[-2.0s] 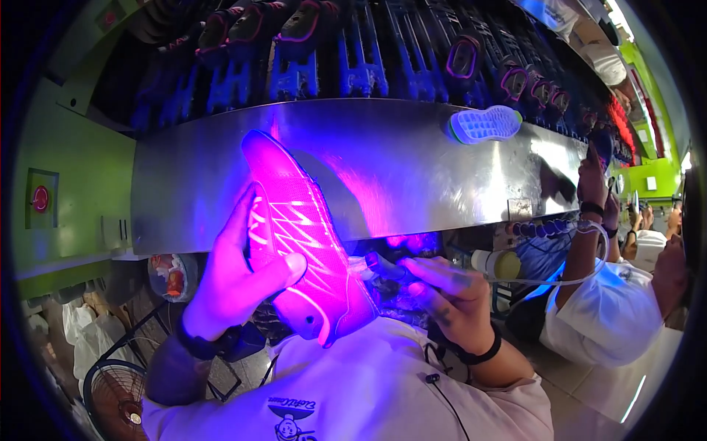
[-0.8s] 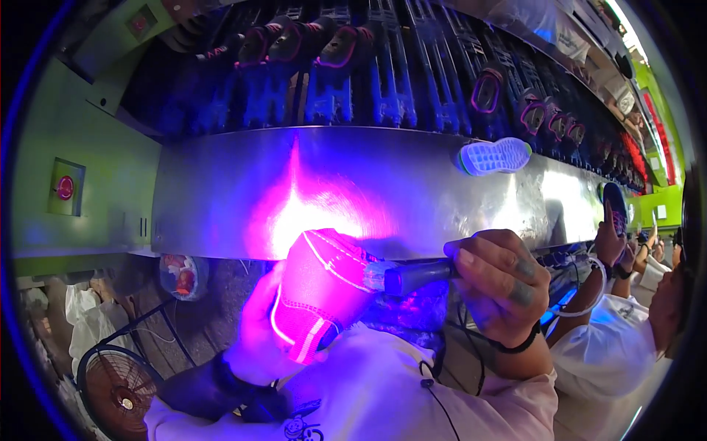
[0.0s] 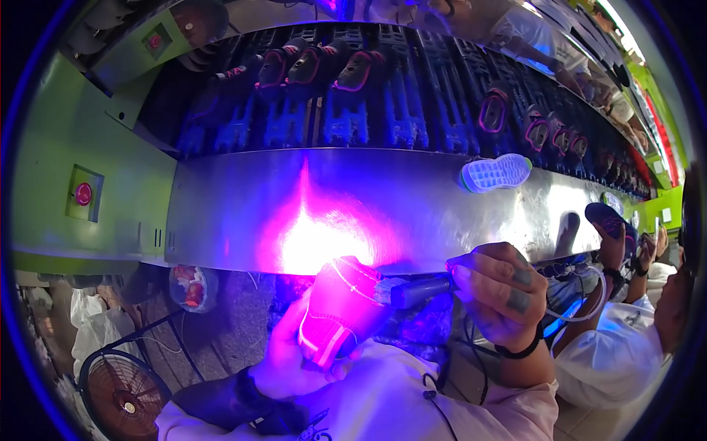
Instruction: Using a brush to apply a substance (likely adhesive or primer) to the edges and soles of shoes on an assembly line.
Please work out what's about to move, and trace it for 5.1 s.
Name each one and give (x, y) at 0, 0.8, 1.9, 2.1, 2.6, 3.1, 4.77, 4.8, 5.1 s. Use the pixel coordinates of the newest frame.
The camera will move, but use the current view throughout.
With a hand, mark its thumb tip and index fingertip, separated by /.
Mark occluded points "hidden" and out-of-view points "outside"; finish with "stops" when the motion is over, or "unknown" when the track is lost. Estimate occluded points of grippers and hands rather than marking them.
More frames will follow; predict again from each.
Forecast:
dark-handled glue brush: (418, 291) (409, 262) (415, 271) (418, 255) (454, 206) (453, 209) (354, 242) (354, 242) (351, 254)
black shoe with pink trim: (340, 309) (348, 305) (334, 291) (335, 287) (453, 98) (470, 109) stops
black shoe with pink trim: (359, 72) (359, 72) (359, 72) (359, 72) (359, 72) (385, 80) (400, 102) stops
black shoe with pink trim: (309, 65) (309, 65) (309, 65) (309, 65) (309, 65) (309, 65) (309, 295) (308, 296) (308, 301)
left hand: (300, 292)/(349, 299) (329, 298)/(369, 301) (325, 295)/(360, 308) (329, 256)/(365, 261) (462, 104)/(447, 62) (400, 91)/(399, 69) (322, 374)/(328, 380) (322, 373)/(327, 382) (303, 358)/(333, 369)
right hand: (460, 290)/(453, 271) (426, 279)/(424, 256) (435, 278)/(434, 257) (434, 270)/(432, 247) (460, 222)/(460, 207) (458, 227)/(456, 212) (363, 260)/(366, 239) (363, 258)/(366, 236) (363, 271)/(362, 249)

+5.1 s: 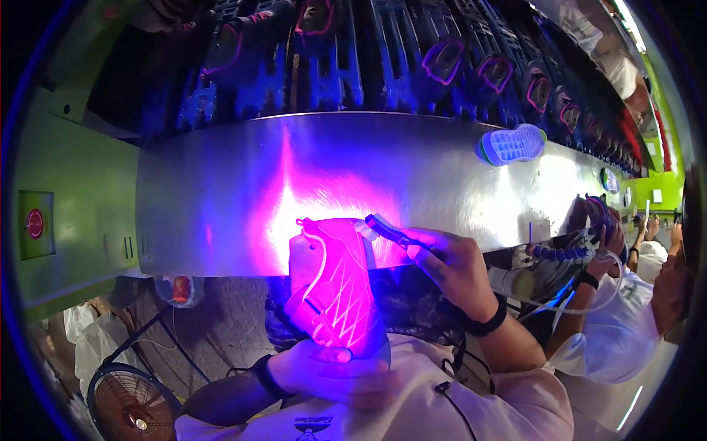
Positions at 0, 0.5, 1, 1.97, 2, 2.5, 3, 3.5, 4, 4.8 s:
dark-handled glue brush: (395, 236) (392, 283) (392, 285) (469, 314) (469, 312) (464, 246) (416, 234) (431, 272) (420, 295) (391, 306)
black shoe with pink trim: (335, 289) (329, 291) (329, 293) (357, 272) (360, 271) (363, 222) (320, 231) (350, 295) (339, 286) (317, 280)
left hand: (348, 357)/(382, 363) (357, 365)/(380, 402) (374, 384)/(386, 398) (413, 307)/(402, 260) (417, 304)/(410, 255) (407, 265)/(369, 119) (328, 305)/(280, 183) (354, 381)/(323, 265) (351, 381)/(307, 246) (314, 331)/(271, 242)
right hand: (412, 254)/(407, 229) (407, 305)/(403, 280) (413, 298)/(408, 273) (484, 334)/(496, 307) (486, 330)/(500, 304) (479, 266)/(494, 234) (437, 262)/(441, 223) (461, 300)/(461, 264) (438, 322)/(440, 292) (420, 325)/(419, 301)

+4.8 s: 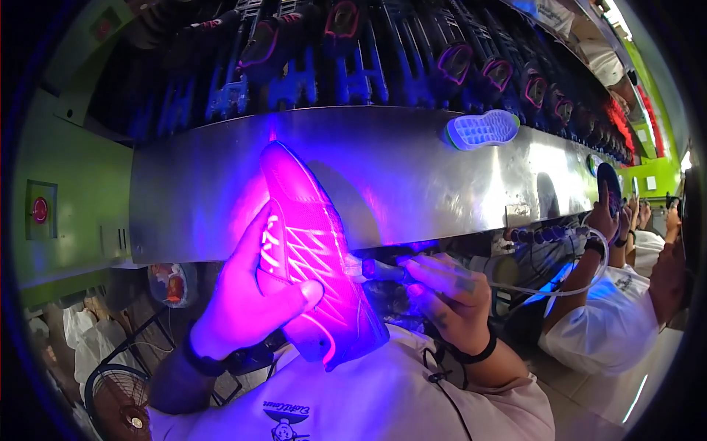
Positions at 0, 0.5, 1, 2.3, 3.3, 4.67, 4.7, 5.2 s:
dark-handled glue brush: (383, 271) (391, 273) (423, 250) (409, 240) (441, 173) (414, 178) (404, 191) (318, 220)
black shoe with pink trim: (315, 259) (294, 240) (320, 252) (337, 272) (361, 42) (386, 57) stops
black shoe with pink trim: (342, 21) (342, 21) (342, 21) (342, 21) (342, 21) (227, 195) (251, 247) (265, 288)
left hand: (311, 290)/(273, 217) (278, 239)/(252, 188) (267, 211)/(303, 206) (308, 280)/(353, 271) (377, 28)/(370, 15) (255, 226)/(214, 142) (286, 275)/(230, 184) (321, 364)/(330, 369)
right hand: (412, 291)/(409, 265) (425, 297)/(417, 268) (466, 267)/(455, 235) (430, 254)/(426, 232) (449, 191)/(449, 173) (423, 205)/(423, 183) (414, 214)/(414, 188) (335, 233)/(328, 213)

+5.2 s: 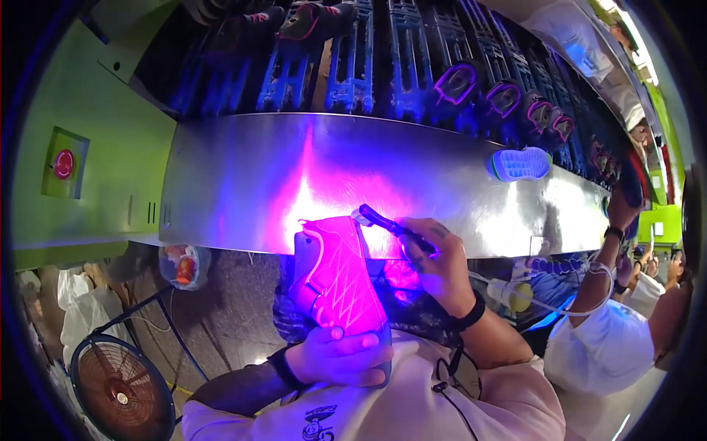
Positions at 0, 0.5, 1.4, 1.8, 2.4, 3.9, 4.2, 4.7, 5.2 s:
dark-handled glue brush: (392, 227) (388, 248) (384, 283) (407, 304) (457, 298) (404, 249) (404, 262) (394, 261) (372, 274)
black shoe with pink trim: (340, 287) (334, 282) (333, 285) (348, 286) (363, 261) (339, 273) (334, 261) (332, 258) (298, 245)
left hand: (372, 363)/(387, 367) (360, 371)/(381, 381) (363, 369)/(371, 375) (370, 351)/(375, 352) (429, 293)/(393, 236) (331, 342)/(308, 236) (332, 336)/(308, 223) (334, 308)/(299, 213) (294, 268)/(266, 200)
right hand: (407, 242)/(402, 222) (403, 266)/(397, 246) (401, 299)/(396, 275) (429, 324)/(426, 298) (472, 317)/(479, 290) (428, 279)/(428, 246) (421, 292)/(424, 259) (412, 289)/(416, 262) (395, 298)/(393, 271)

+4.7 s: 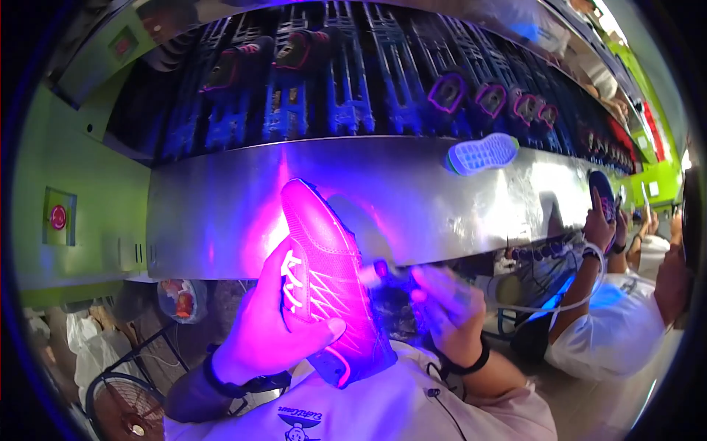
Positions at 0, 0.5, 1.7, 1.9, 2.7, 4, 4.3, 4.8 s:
dark-handled glue brush: (390, 273) (371, 289) (360, 283) (362, 282) (364, 286) (405, 199) stops
black shoe with pink trim: (329, 281) (297, 271) (267, 256) (269, 258) (296, 293) (335, 84) (398, 78) (404, 85)
black shoe with pink trim: (298, 50) (298, 50) (298, 50) (298, 50) (298, 50) (298, 50) (298, 50) (368, 66)
left hand: (339, 327)/(292, 240) (295, 293)/(260, 231) (250, 253)/(232, 213) (243, 243)/(231, 214) (266, 299)/(275, 268) (330, 111)/(321, 61) (398, 84)/(387, 57) (343, 85)/(345, 58)
right hand: (412, 297)/(411, 272) (396, 308)/(390, 283) (396, 303)/(385, 274) (405, 302)/(388, 274) (421, 275)/(391, 259) (412, 217)/(411, 201) (411, 216)/(412, 199) (409, 224)/(410, 204)

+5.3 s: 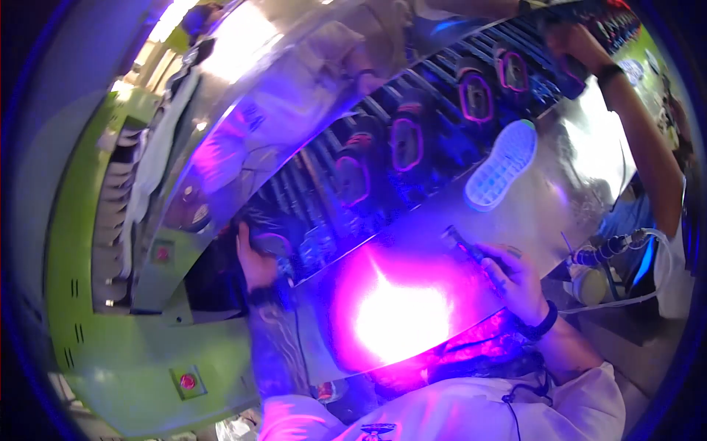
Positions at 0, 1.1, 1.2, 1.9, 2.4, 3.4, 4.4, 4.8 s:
dark-handled glue brush: (468, 250) (402, 327) (402, 325) (419, 369) (417, 374) (434, 393) (352, 371) (362, 382)
black shoe with pink trim: (268, 234) (395, 376) (396, 376) (394, 378) (394, 379) (362, 375) (356, 376) (366, 386)
left hand: (238, 227)/(247, 220) (423, 438)/outside (423, 438)/outside (421, 436)/outside (433, 434)/(427, 424) (389, 389)/(333, 368) (374, 425)/(331, 370) (377, 431)/(320, 381)
right hand: (481, 265)/(477, 246) (414, 332)/(406, 315) (414, 330)/(406, 313) (433, 379)/(424, 362) (434, 381)/(423, 364) (459, 401)/(436, 393) (377, 389)/(359, 371) (393, 400)/(366, 385)

